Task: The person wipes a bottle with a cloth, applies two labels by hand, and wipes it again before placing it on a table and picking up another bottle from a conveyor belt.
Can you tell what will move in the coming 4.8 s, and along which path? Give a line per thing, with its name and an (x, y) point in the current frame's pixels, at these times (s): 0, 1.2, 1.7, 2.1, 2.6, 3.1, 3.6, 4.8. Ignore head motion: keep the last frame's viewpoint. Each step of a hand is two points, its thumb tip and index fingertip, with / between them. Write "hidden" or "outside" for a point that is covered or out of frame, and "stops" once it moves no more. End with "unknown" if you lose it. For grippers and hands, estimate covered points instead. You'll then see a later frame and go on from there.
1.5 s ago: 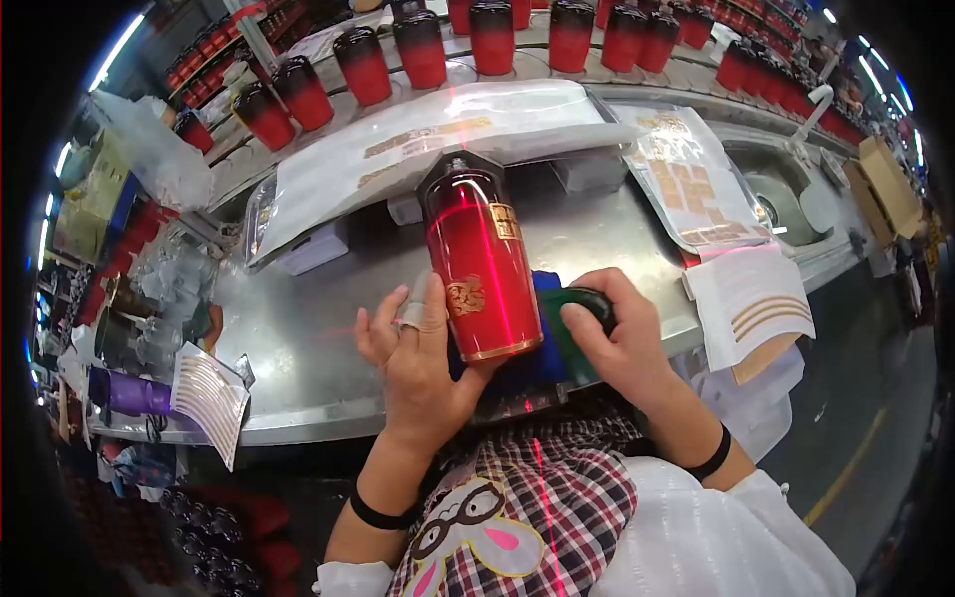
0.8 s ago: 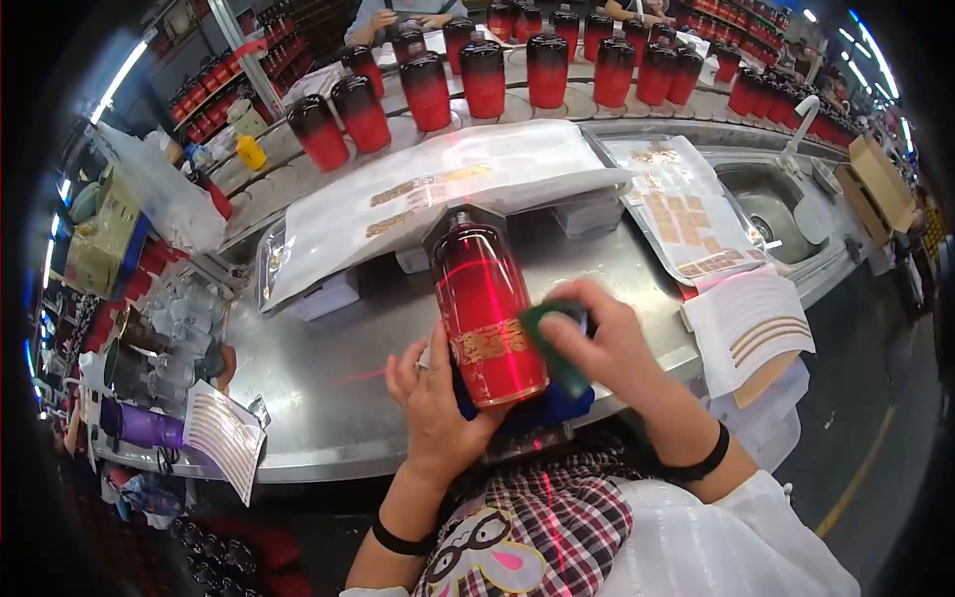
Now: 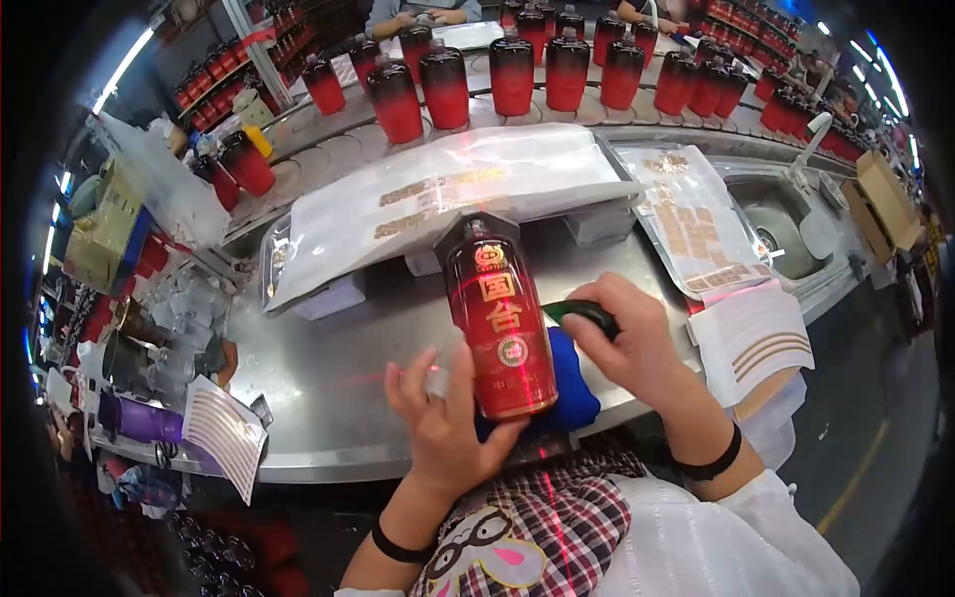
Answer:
red and black bottle with full gold labels: (500, 321) (504, 337) outside outside outside outside outside outside
green wiping pad: (579, 316) (611, 332) (486, 456) (392, 481) (344, 509) (342, 514) (337, 535) (338, 512)
left hand: (532, 422)/(471, 349) (447, 233)/(464, 244) outside outside outside outside outside outside
right hand: (569, 327)/(572, 299) (603, 316)/(610, 303) (462, 445)/(469, 417) (369, 474)/(358, 450) (325, 502)/(316, 485) (327, 510)/(320, 493) (327, 532)/(319, 517) (328, 510)/(320, 500)

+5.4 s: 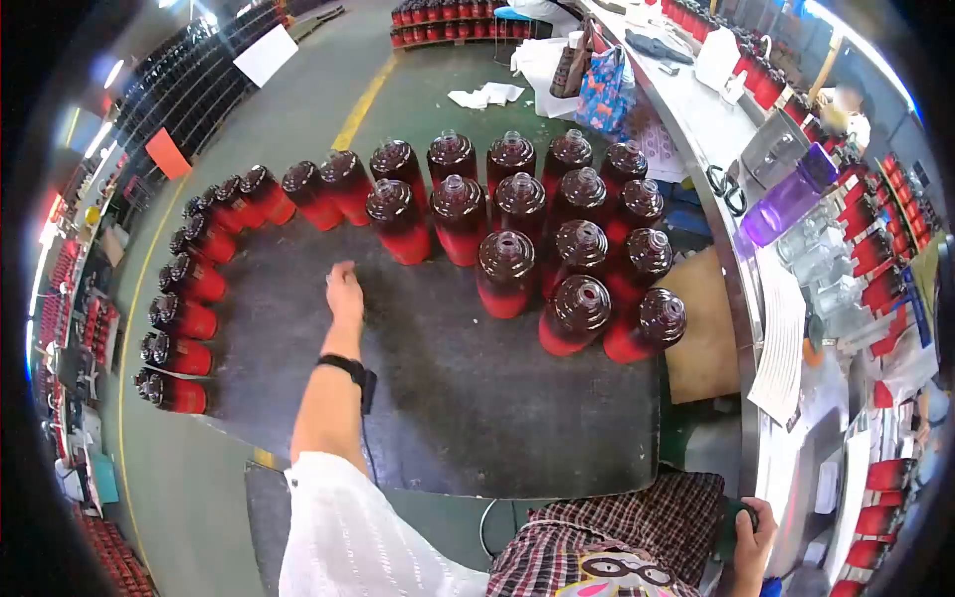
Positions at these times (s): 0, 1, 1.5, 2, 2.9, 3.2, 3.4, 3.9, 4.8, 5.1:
red and black bottle: hidden hidden hidden hidden (901, 426) (896, 446) (908, 482) outside (792, 583) (792, 579)
left hand: (349, 271)/(349, 262) (345, 235)/(341, 231) (368, 230)/(365, 222) (357, 228)/(349, 219) (799, 504)/(801, 502) (818, 484)/(818, 484) (826, 509)/(834, 503) unknown
right hand: (742, 516)/(746, 505) (740, 513)/(744, 504) (737, 511)/(743, 501) (742, 521)/(746, 506) (916, 437)/(924, 421) (913, 436)/(914, 439) unknown

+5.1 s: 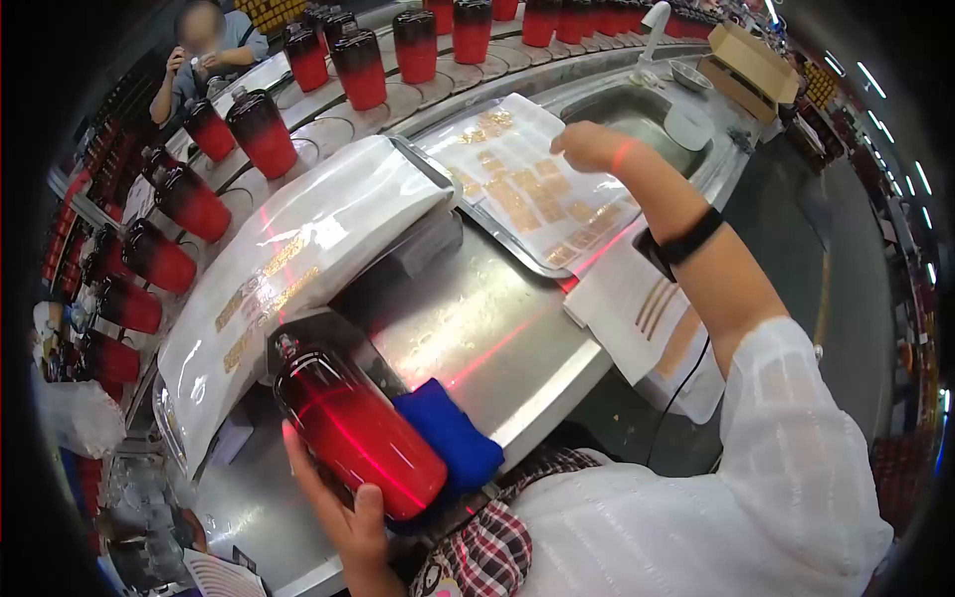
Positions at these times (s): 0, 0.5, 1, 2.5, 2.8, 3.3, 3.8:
red and black bottle: (358, 430) (365, 448) hidden (366, 418) (363, 423) stops
gold emblem and characters decal: hidden hidden (549, 134) (389, 372) (384, 406) (336, 457) (330, 422)
left hand: (371, 490)/(288, 421) (373, 501)/(293, 441) unknown
right hand: (572, 157)/(549, 153) (542, 132)/(533, 135) (538, 125)/(552, 117) (387, 337)/(404, 320) (395, 395)/(395, 384) (333, 438)/(338, 417) (302, 390)/(305, 374)

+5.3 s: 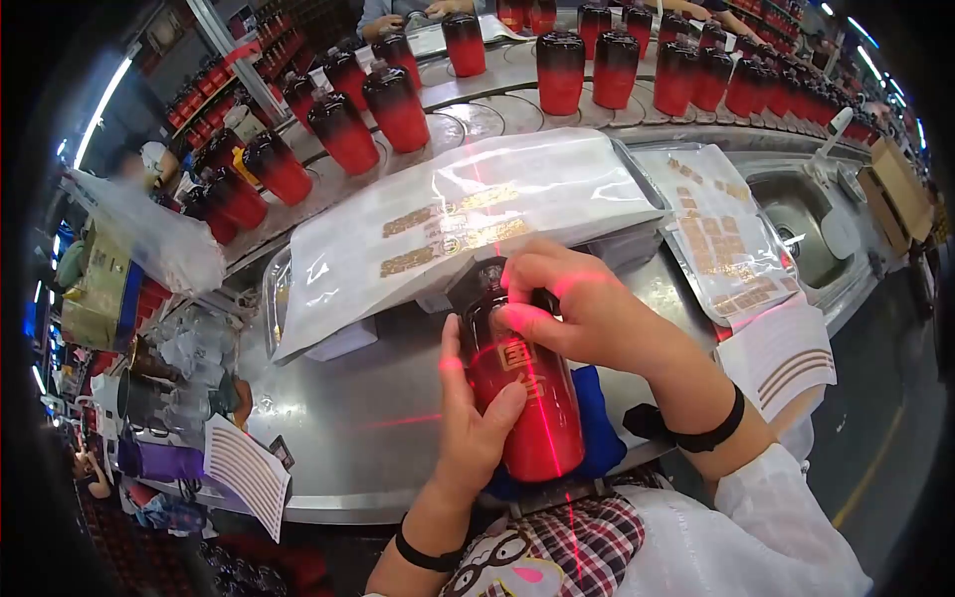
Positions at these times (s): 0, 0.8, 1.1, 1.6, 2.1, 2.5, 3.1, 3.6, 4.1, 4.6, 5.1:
green wiping pad: hidden hidden hidden hidden hidden (556, 288) (567, 310) (558, 337) (574, 342) (579, 342) (564, 361)
left hand: (520, 384)/(458, 318) (479, 317)/(472, 286) (481, 315)/(475, 286) (483, 350)/(460, 301) (512, 380)/(455, 313) (534, 401)/(457, 306) (550, 424)/(530, 346) (520, 393)/(497, 338) (554, 388)/(541, 319) (505, 400)/(479, 349) (547, 438)/(525, 376)
right hand: (508, 317)/(523, 301) (539, 366)/(521, 313) (538, 364)/(518, 313) (540, 362)/(525, 303) (558, 339)/(557, 274) (536, 270)/(534, 246) (560, 292)/(559, 273) (553, 317)/(555, 308) (566, 323)/(568, 316) (566, 331)/(569, 312) (557, 342)/(558, 330)

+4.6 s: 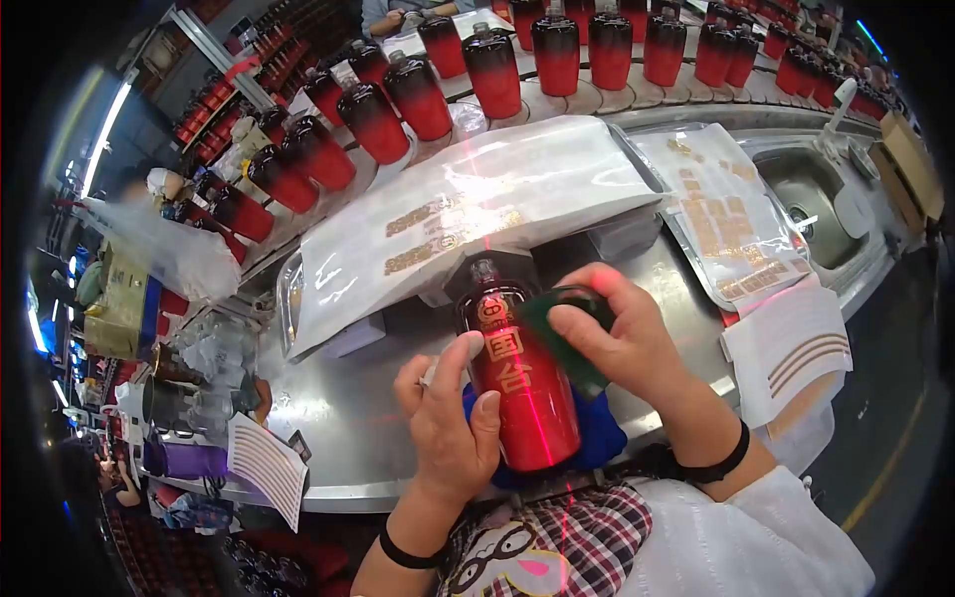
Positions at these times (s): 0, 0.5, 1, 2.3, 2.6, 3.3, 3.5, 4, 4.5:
green wiping pad: (564, 331) (554, 350) (513, 396) (583, 304) (512, 441) (528, 372) (588, 401) hidden hidden
long gold decal strip: (448, 209) (448, 209) (448, 209) (448, 209) (448, 209) (448, 209) (448, 209) (442, 208) (578, 174)
left hand: (494, 389)/(464, 340) (535, 427)/(511, 365) (509, 419)/(481, 373) (497, 338)/(492, 276) (446, 361)/(418, 300) (509, 437)/(473, 376) (487, 445)/(452, 389) (492, 440)/(468, 389) (485, 437)/(468, 389)
right hand: (549, 321)/(554, 301) (544, 332)/(549, 320) (532, 392)/(529, 376) (567, 293)/(568, 273) (539, 442)/(533, 430) (548, 392)/(543, 368) (596, 414)/(579, 382) (536, 178)/(498, 188) (607, 173)/(595, 174)

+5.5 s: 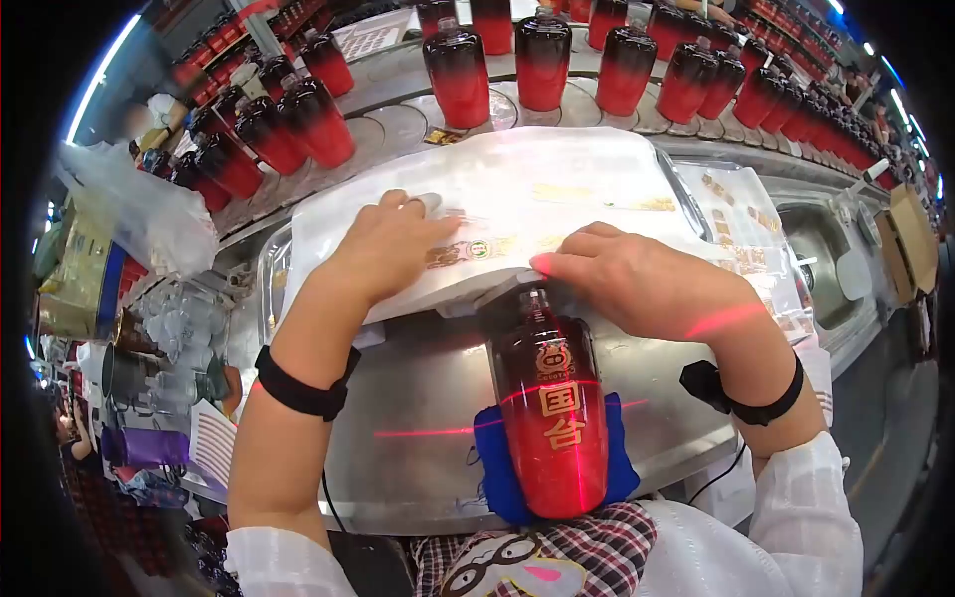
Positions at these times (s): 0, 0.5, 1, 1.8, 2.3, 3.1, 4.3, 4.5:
small gold text decal: (452, 218) (318, 250) (310, 235) (305, 228) (299, 228) (290, 200) (554, 490) (548, 480)
left hand: (442, 249)/(453, 222) (294, 263)/(305, 246) (298, 244)/(283, 226) (300, 238)/(289, 214) (263, 244)/(267, 219) (281, 200)/(278, 199) (547, 502)/(536, 493) (521, 474)/(504, 467)
right hand: (590, 295)/(552, 268) (587, 288)/(550, 260) (566, 296)/(534, 257) (563, 300)/(521, 255) (556, 291)/(516, 257) (560, 283)/(525, 253) (576, 491)/(584, 474) (569, 461)/(584, 448)

